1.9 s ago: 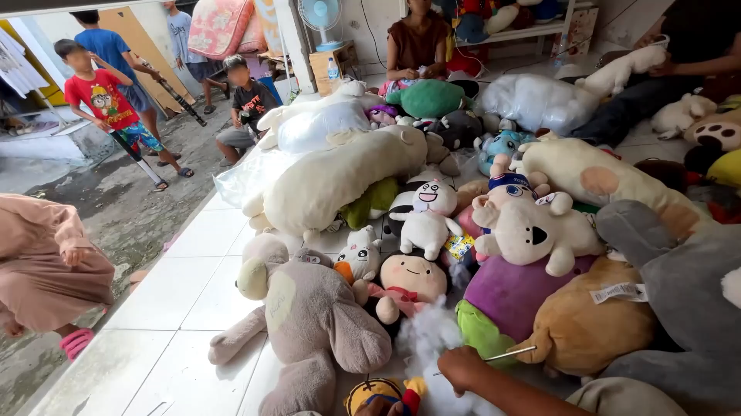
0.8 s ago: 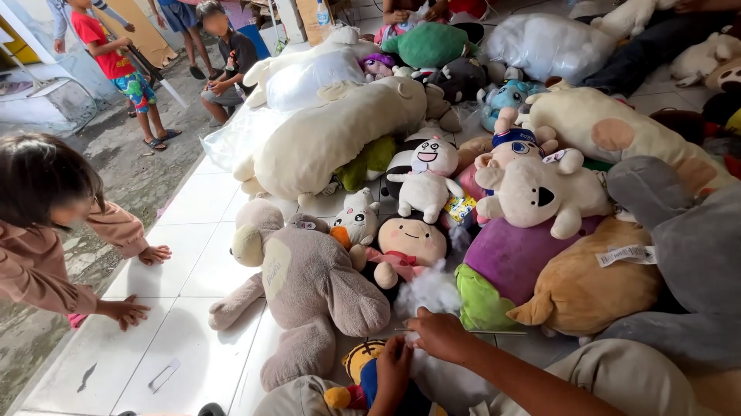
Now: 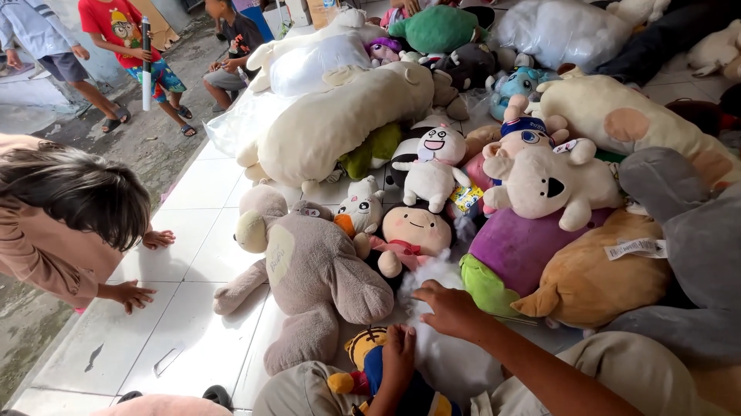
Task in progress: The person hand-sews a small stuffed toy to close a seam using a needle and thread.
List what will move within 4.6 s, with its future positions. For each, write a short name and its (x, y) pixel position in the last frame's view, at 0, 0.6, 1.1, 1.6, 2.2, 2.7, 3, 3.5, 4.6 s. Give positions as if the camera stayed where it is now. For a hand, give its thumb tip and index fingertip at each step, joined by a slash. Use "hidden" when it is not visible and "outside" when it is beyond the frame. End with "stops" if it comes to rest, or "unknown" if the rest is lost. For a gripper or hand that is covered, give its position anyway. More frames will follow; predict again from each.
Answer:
small tiger plush in blue outfit: (381, 370) (387, 373) (387, 375) (385, 377) (387, 376) (388, 377) (392, 377) stops
thin metal rod: (486, 314) (447, 305) hidden hidden (434, 322) (470, 323) (492, 323) hidden (458, 327)
left hand: (411, 329)/(409, 334) (426, 335)/(416, 319) (415, 328)/(420, 338) (426, 333)/(421, 330) (414, 327)/(415, 333) (415, 330)/(418, 332) (402, 322)/(406, 329) (405, 323)/(409, 330) (402, 322)/(414, 335)
right hand: (425, 321)/(415, 298) (431, 303)/(432, 305) (427, 343)/(410, 317) (431, 334)/(431, 328) (443, 324)/(431, 323) (427, 344)/(409, 313) (459, 324)/(447, 323) (413, 348)/(411, 319) (415, 328)/(412, 320)

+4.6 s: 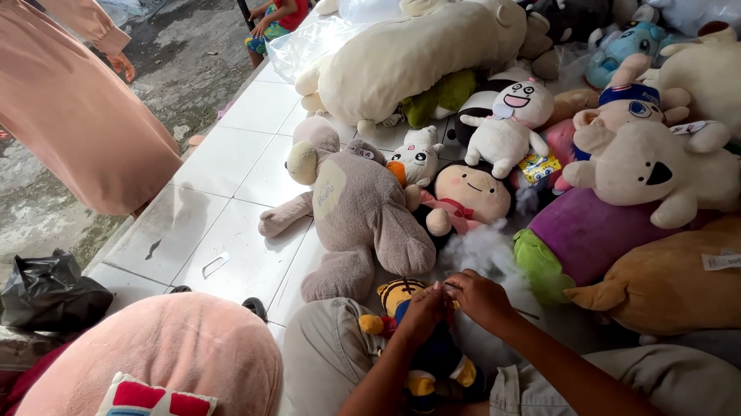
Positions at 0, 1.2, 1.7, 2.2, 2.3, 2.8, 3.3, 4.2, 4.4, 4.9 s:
thin metal rod: (496, 300) (486, 302) (495, 296) (481, 299) (483, 300) (480, 297) (487, 307) (475, 300) (480, 297) (478, 295)

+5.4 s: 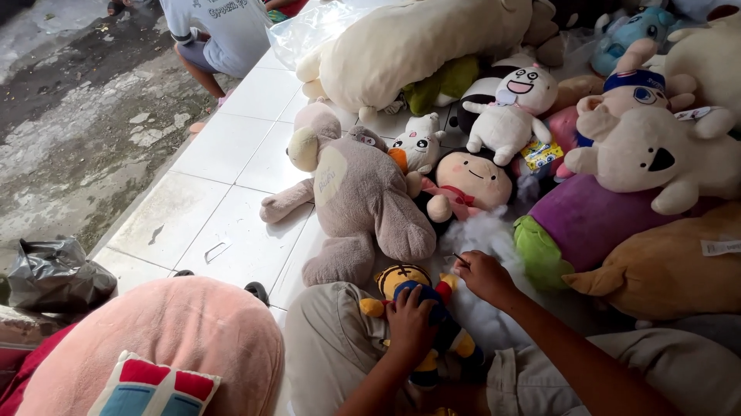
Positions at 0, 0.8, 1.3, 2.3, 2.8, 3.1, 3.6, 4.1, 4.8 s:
small tiger plush in blue outfit: (424, 321) (424, 286) (420, 299) (422, 310) (425, 314) (423, 313) (422, 292) (425, 297) (423, 300)
thin metal rod: (484, 277) (473, 280) (466, 281) (480, 301) (486, 315) (483, 309) (474, 294) (463, 276) (449, 290)
left hand: (439, 321)/(432, 304) (412, 271)/(411, 258) (407, 275)/(406, 268) (416, 280)/(416, 286) (423, 285)/(421, 290) (418, 279)/(417, 285) (405, 265)/(408, 269) (407, 267)/(409, 271) (411, 270)/(412, 274)
right hand: (458, 266)/(458, 272) (451, 262)/(450, 264) (444, 274)/(444, 275) (431, 295)/(432, 294) (435, 307)/(438, 311) (432, 308)/(438, 305) (459, 255)/(445, 251) (455, 266)/(454, 275) (426, 292)/(423, 285)

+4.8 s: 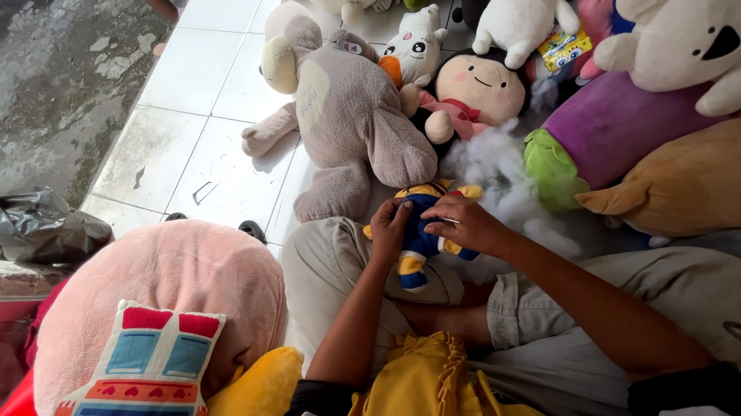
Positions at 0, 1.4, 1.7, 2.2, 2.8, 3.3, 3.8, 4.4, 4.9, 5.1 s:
small tiger plush in blue outfit: (423, 231) (427, 242) (420, 230) (433, 249) (432, 263) stops
thin metal rod: (449, 221) hidden (450, 201) (473, 181) (488, 206) (514, 205) (501, 205) (494, 225) (479, 232) (476, 228)
small tuft of white stuffing: hidden hidden hidden hidden hidden hidden hidden (439, 204) (429, 216) (431, 218)
left hand: (408, 201)/(410, 205) (413, 205)/(415, 207) (399, 201)/(402, 204) (422, 216)/(422, 217) (440, 244)/(445, 235) (439, 242)/(444, 233) (439, 242)/(444, 231) (429, 219)/(434, 203) (427, 212)/(434, 219) (433, 218)/(436, 218)
right hand: (425, 224)/(422, 216) (427, 211)/(424, 217) (425, 214)/(421, 216) (480, 155)/(472, 177) (476, 206)/(480, 197) (495, 203)/(489, 188) (480, 201)/(479, 190) (444, 206)/(440, 201) (433, 209)/(431, 205) (434, 208)/(432, 202)

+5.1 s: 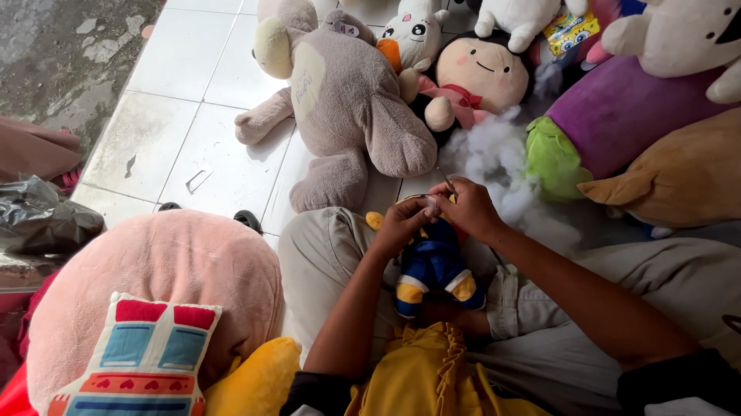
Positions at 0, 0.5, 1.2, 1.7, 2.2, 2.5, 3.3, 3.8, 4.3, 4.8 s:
small tiger plush in blue outfit: (431, 254) (431, 254) (431, 255) (430, 253) (430, 253) (430, 253) (430, 253) (429, 247) (426, 223) (425, 225)
thin metal rod: (477, 217) (471, 213) (467, 217) (467, 217) (476, 221) (471, 221) (467, 214) (491, 182) (488, 187) (476, 203)
left hand: (433, 207)/(437, 207) (428, 203)/(436, 212) (427, 198)/(434, 206) (428, 204)/(434, 208) (427, 199)/(434, 208) (423, 196)/(433, 205) (431, 205)/(435, 218) (441, 249)/(438, 229) (417, 202)/(410, 204) (410, 193)/(410, 198)
right hand: (434, 197)/(432, 191) (431, 202)/(428, 196) (433, 208)/(428, 200) (431, 202)/(429, 195) (433, 204)/(432, 203) (433, 207)/(426, 199) (433, 207)/(436, 205) (464, 169)/(465, 170) (453, 173)/(454, 176) (443, 190)/(443, 192)

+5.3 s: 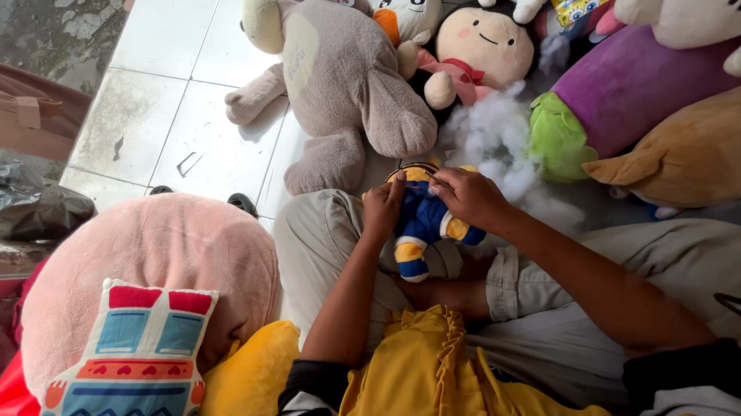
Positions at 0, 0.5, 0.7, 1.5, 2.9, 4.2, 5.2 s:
thin metal rod: (468, 194) (466, 209) (478, 210) hidden (439, 219) (441, 201) (444, 191)
left hand: (400, 174)/(400, 204) (403, 172)/(407, 203) (404, 172)/(411, 198) (400, 173)/(399, 204) (407, 174)/(417, 189) stops
right hand: (433, 186)/(433, 185) (428, 193)/(431, 196) (434, 182)/(432, 186) (428, 186)/(428, 185) (420, 216)/(424, 214) (416, 196)/(427, 208) (423, 186)/(427, 205)

